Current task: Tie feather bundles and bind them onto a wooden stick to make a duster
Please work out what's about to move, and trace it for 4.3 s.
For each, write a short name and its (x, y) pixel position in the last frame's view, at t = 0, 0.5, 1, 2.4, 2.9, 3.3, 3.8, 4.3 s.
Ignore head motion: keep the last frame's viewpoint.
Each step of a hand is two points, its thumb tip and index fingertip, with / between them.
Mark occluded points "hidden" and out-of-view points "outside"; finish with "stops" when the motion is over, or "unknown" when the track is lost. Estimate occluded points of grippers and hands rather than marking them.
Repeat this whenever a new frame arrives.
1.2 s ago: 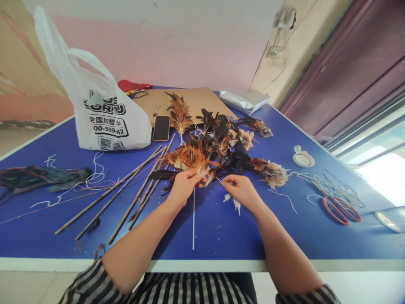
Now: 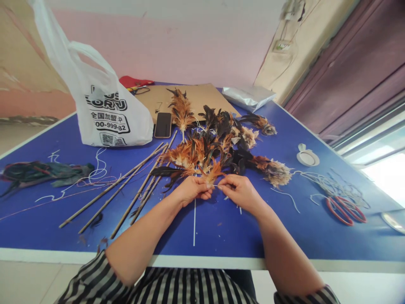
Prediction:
orange-brown feather bundle: (212, 175) (214, 203) (214, 195) (212, 172) (206, 171) (205, 168) (207, 168) (214, 174)
short white string: (216, 186) hidden hidden hidden (216, 181) (213, 177) (201, 201) (207, 207)
left hand: (216, 186)/(212, 190) (221, 207)/(215, 211) (215, 199)/(212, 206) (211, 186)/(212, 190) (202, 191)/(199, 190) (201, 187)/(197, 187) (206, 190)/(199, 192) (210, 199)/(208, 199)
right hand: (222, 186)/(220, 189) (216, 195)/(214, 201) (219, 190)/(217, 192) (223, 178)/(223, 181) (228, 180)/(227, 186) (224, 189)/(217, 176) (225, 172)/(222, 173) (221, 179)/(222, 181)

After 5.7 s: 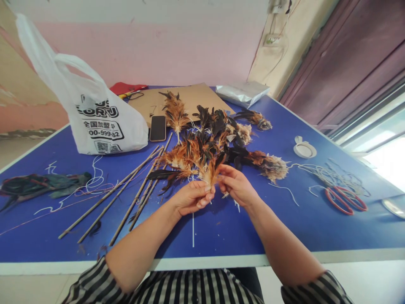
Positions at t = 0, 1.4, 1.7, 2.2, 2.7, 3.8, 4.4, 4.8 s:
orange-brown feather bundle: (208, 173) (215, 194) (225, 178) (206, 168) (205, 168) (213, 173) stops
short white string: (210, 201) hidden hidden (206, 182) (204, 183) (208, 184) stops
left hand: (212, 189)/(214, 194) (205, 199)/(208, 205) (214, 187)/(212, 197) (208, 179)/(205, 186) (206, 181)/(205, 187) (209, 182)/(210, 187) (213, 188)/(211, 192) (215, 192)/(211, 193)
right hand: (218, 177)/(216, 168) (216, 188)/(215, 194) (219, 185)/(219, 189) (211, 182)/(210, 187) (209, 188)/(204, 188) (214, 188)/(213, 193) (211, 186)/(212, 189) (209, 186)/(211, 189)

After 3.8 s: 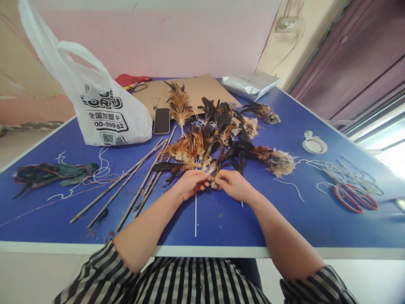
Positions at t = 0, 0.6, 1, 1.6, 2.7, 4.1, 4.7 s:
left hand: (212, 175)/(213, 180) (216, 181)/(215, 185) (218, 185)/(214, 186) (218, 180)/(212, 181) (213, 182)/(209, 181) stops
right hand: (217, 181)/(216, 186) (214, 179)/(215, 182) (212, 179)/(215, 182) (215, 179)/(211, 177) (214, 186)/(214, 187) (216, 183)/(213, 182) (215, 181)/(213, 180)

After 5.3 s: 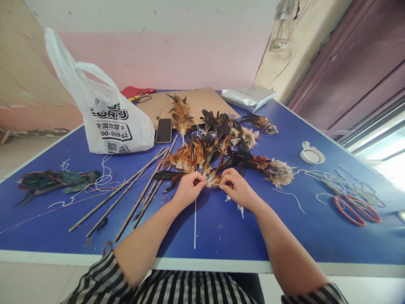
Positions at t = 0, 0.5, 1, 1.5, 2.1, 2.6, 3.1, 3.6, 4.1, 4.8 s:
black feather bunch: (239, 167) (239, 167) (239, 167) (239, 167) (239, 167) (239, 167) (239, 167) (237, 182) (232, 173) (220, 170)
short white string: (211, 183) (208, 180) (206, 178) (210, 181) (210, 183) (211, 184) (203, 173) hidden hidden hidden
left hand: (206, 182)/(205, 184) (206, 178)/(201, 181) (203, 174)/(200, 177) (209, 181)/(205, 183) (209, 181)/(205, 185) (212, 184)/(209, 186) (198, 171)/(195, 170) (211, 184)/(213, 184) (228, 187)/(229, 191) (225, 190)/(223, 195)
right hand: (222, 186)/(222, 189) (220, 189)/(221, 195) (223, 182)/(223, 179) (217, 184)/(219, 189) (216, 186)/(218, 189) (216, 188)/(217, 191) (238, 173)/(235, 174) (236, 191)/(239, 190) (230, 179)/(234, 186) (220, 180)/(224, 183)

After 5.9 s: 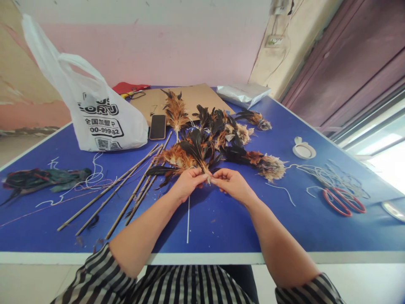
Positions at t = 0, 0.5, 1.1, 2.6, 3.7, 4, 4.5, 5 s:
right hand: (211, 180)/(213, 180) (209, 183)/(207, 184) (209, 187)/(211, 185) (228, 154)/(226, 151) (214, 178)/(213, 179) (214, 180)/(212, 184) (213, 182)/(211, 185) (211, 183)/(211, 188)

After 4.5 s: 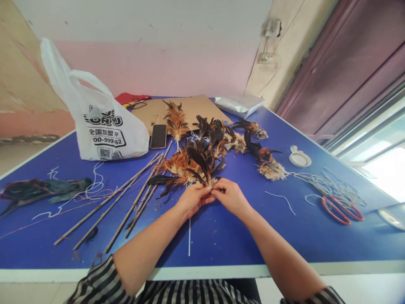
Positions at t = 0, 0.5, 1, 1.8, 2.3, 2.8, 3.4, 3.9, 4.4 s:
right hand: (214, 191)/(212, 194) (212, 192)/(212, 197) (216, 192)/(218, 198) (223, 186)/(219, 180) (241, 168)/(240, 169) (226, 165)/(226, 167) (224, 181)/(223, 181) (215, 186)/(213, 188) (216, 188)/(211, 185)

